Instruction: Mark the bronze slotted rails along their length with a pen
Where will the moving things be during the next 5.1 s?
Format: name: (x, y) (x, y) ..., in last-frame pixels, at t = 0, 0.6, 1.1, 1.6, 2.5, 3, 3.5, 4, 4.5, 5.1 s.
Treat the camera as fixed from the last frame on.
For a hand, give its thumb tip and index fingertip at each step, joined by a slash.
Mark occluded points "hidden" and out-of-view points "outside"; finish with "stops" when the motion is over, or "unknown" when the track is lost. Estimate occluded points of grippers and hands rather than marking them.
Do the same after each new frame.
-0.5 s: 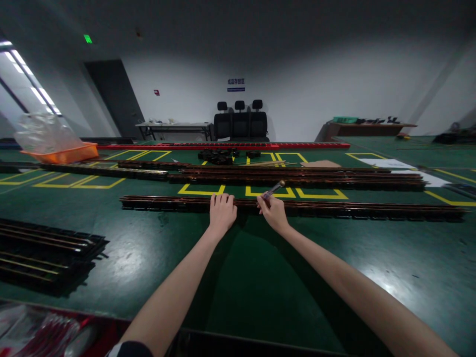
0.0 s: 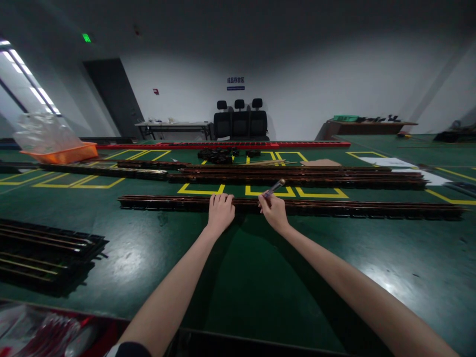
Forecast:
bunch of bronze slotted rails: (286, 207) (287, 208) (288, 208) (288, 208) (286, 207) (284, 206) (280, 206) stops

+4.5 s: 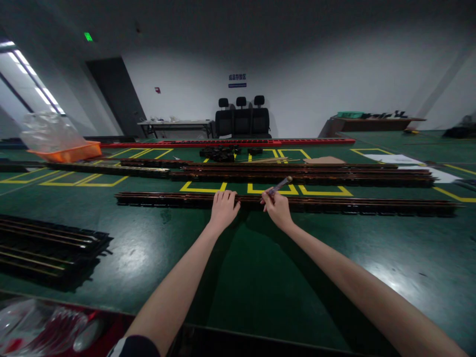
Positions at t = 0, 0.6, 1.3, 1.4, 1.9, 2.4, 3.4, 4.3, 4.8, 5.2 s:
left hand: (238, 201)/(237, 195) (235, 201)/(238, 195) (235, 201)/(238, 195) (235, 201)/(238, 195) (235, 201)/(237, 195) (230, 201)/(236, 194) (227, 202)/(236, 194) (237, 203)/(236, 195) (242, 202)/(235, 196) (242, 202)/(238, 195)

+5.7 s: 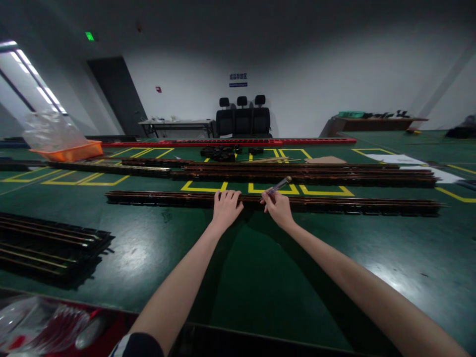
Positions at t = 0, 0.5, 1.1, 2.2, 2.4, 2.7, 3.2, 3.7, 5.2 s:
bunch of bronze slotted rails: (271, 202) (267, 202) (265, 203) (265, 203) (264, 203) (264, 203) (264, 203) (264, 203) (260, 202)

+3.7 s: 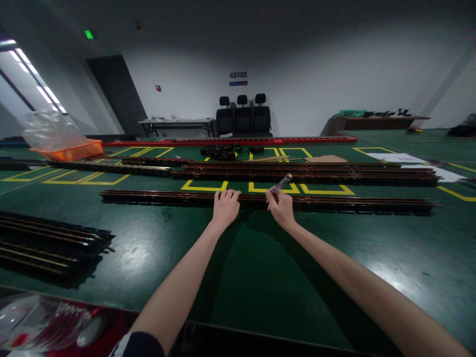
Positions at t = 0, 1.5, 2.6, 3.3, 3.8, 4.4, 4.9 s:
bunch of bronze slotted rails: (265, 202) (261, 202) (258, 201) (253, 200) stops

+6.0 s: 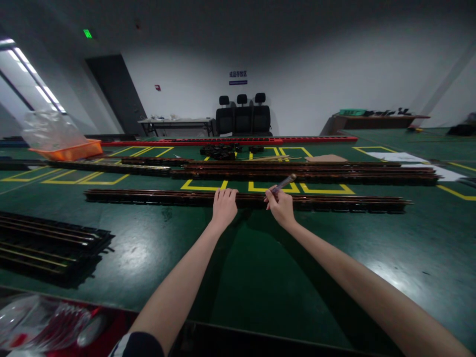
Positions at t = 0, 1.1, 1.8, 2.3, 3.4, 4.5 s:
bunch of bronze slotted rails: (248, 200) (244, 201) (245, 200) (244, 200) (240, 199) (237, 200)
left hand: (232, 199)/(239, 193) (233, 199)/(236, 193) (245, 201)/(238, 194) (243, 199)/(239, 193) (238, 199)/(242, 191) (235, 200)/(241, 192)

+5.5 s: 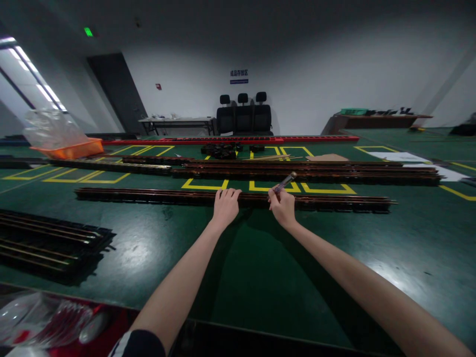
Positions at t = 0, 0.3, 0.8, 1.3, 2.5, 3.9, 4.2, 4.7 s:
bunch of bronze slotted rails: (238, 199) (238, 199) (237, 199) (233, 199) (234, 199) (227, 199) stops
left hand: (235, 199)/(242, 192) (235, 198)/(241, 192) (235, 199)/(240, 192) (231, 201)/(241, 192) (245, 200)/(242, 192) (238, 199)/(243, 192) stops

